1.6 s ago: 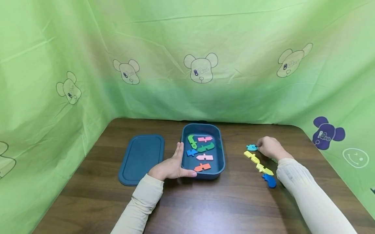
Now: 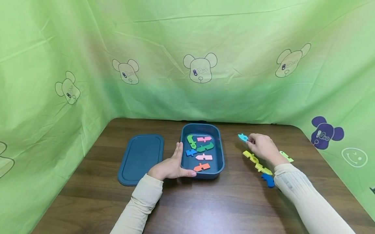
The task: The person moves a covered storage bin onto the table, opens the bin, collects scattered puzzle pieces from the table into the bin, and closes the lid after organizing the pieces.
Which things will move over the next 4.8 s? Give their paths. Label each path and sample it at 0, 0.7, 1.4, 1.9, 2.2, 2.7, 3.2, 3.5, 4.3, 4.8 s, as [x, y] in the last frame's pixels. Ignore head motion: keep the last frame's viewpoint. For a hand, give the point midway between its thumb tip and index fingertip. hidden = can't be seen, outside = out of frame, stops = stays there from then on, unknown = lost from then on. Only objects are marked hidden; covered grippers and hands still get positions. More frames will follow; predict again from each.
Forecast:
light blue puzzle piece: [243, 138] [234, 134] [227, 135] [221, 138] [218, 140] [211, 144] [204, 148] [201, 149] [195, 152] [193, 153]
right hand: [258, 143] [249, 139] [243, 140] [237, 143] [234, 145] [227, 150] [220, 153] [217, 154] [211, 156] [209, 157]

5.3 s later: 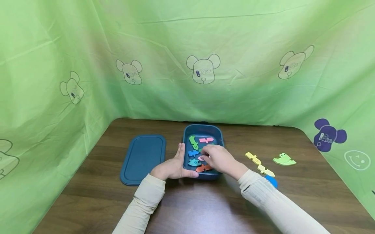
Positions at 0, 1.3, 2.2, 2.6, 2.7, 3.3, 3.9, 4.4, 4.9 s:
yellow puzzle piece: [253, 158] [253, 158] [254, 158] [252, 154] [251, 153] [246, 150] [240, 146] [233, 144] [229, 143]
right hand: [211, 157] [268, 162] [271, 163] [269, 158] [268, 157] [262, 153] [256, 149] [250, 148] [245, 147]

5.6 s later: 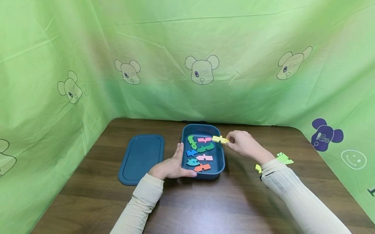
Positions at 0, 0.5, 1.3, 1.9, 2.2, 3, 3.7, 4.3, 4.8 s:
yellow puzzle piece: [220, 140] [215, 138] [208, 136] [205, 136] [204, 136] [203, 143] stops
right hand: [237, 143] [231, 141] [223, 138] [220, 136] [219, 136] [217, 132] [244, 137] [269, 165] [277, 169]

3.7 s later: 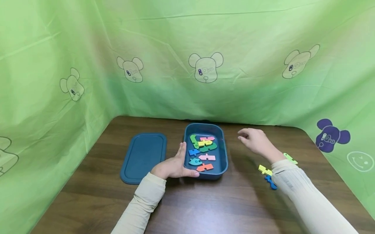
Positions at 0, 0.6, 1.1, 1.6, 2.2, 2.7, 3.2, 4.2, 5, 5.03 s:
yellow puzzle piece: [265, 170] [265, 170] [270, 168] [274, 167] [273, 166] [266, 160] [259, 156] [242, 149] [231, 145] [230, 145]
right hand: [248, 136] [273, 165] [281, 170] [288, 171] [288, 171] [281, 165] [274, 161] [258, 152] [246, 149] [246, 149]

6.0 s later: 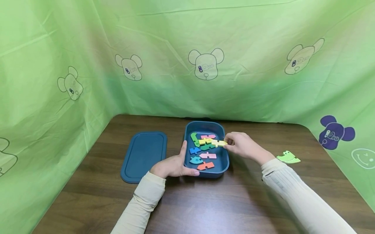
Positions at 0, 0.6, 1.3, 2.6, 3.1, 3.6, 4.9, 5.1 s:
yellow puzzle piece: [219, 143] [217, 143] [214, 152] stops
dark blue rounded puzzle piece: hidden hidden hidden [271, 177] [269, 177] [263, 173] [251, 162] [248, 161]
right hand: [234, 146] [232, 145] [239, 144] [288, 181] [284, 179] [278, 175] [265, 164] [264, 162]

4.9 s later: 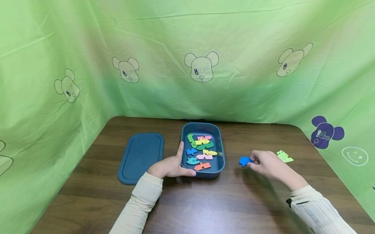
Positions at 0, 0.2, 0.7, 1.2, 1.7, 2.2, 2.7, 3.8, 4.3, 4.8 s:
dark blue rounded puzzle piece: [246, 161] [244, 160] [236, 157] [226, 157] [220, 155] [218, 156] [218, 157] [216, 159] stops
right hand: [260, 163] [258, 161] [250, 160] [241, 158] [234, 157] [232, 157] [233, 157] [283, 155] [295, 156] unknown

